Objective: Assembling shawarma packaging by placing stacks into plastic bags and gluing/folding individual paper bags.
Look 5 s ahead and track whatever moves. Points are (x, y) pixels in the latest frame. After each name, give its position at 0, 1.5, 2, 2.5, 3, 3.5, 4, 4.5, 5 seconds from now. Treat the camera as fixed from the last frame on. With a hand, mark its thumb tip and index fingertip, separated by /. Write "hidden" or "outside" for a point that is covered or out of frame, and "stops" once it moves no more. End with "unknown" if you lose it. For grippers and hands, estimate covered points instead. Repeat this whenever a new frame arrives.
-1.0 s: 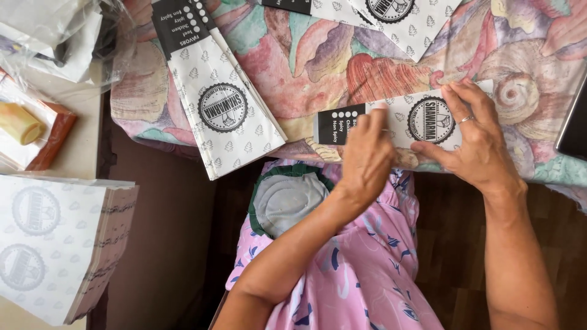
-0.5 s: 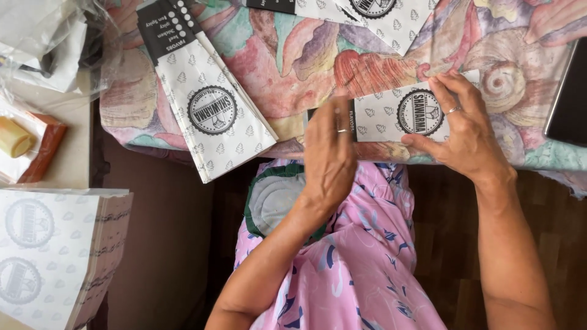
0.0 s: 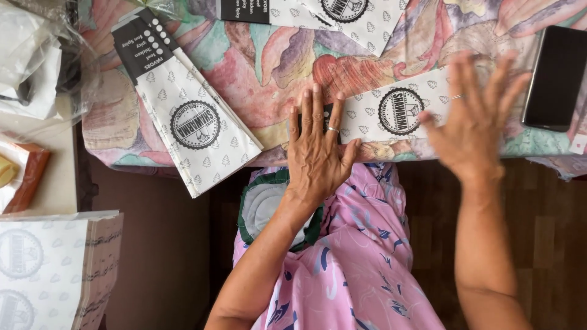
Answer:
folded shawarma paper bag: (383, 113) (353, 156) (371, 45) outside outside (312, 4) (389, 114) (382, 107) (382, 107)
small bunch of folded shawarma bags: (312, 13) (312, 13) (312, 13) (312, 13) (312, 13) (310, 23) (388, 140) (382, 145) (382, 145)
shawarma paper wrapper: (188, 112) (188, 112) (188, 112) (186, 106) (181, 111) (176, 112) (208, 106) (340, 37) (364, 38)
left hand: (359, 139)/(341, 94) (318, 161)/(323, 156) (156, 156)/(156, 152) (185, 139)/(156, 139) (173, 145)/(162, 141) (166, 144)/(158, 143) (215, 128)/(202, 118) (360, 82)/(347, 91) (301, 60)/(303, 39)
right hand: (416, 124)/(450, 53) (432, 142)/(418, 146) (435, 54)/(451, 42) (349, 69)/(353, 20) (339, 11)/outside (334, 41)/outside (410, 116)/(393, 88) (399, 54)/(405, 16) (404, 33)/(407, 13)

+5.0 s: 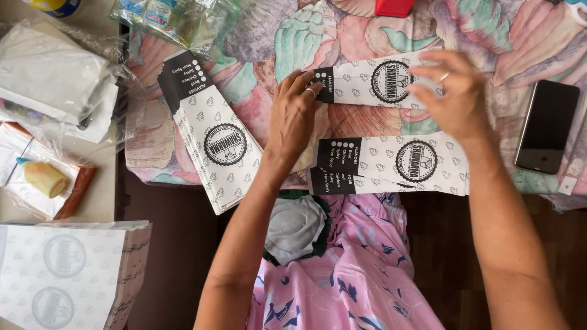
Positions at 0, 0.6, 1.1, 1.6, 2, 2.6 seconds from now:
shawarma paper wrapper: (374, 82) (376, 77) (383, 73) (387, 67) (360, 63) (359, 71)
left hand: (317, 99)/(321, 83) (326, 97)/(324, 96) (326, 94)/(326, 93) (324, 89)/(317, 85) (299, 68)/(293, 64) (320, 104)/(315, 89)
right hand: (409, 84)/(412, 68) (396, 88)/(393, 84) (355, 114)/(349, 103) (355, 95)/(345, 81) (352, 106)/(342, 107) (342, 117)/(334, 113)

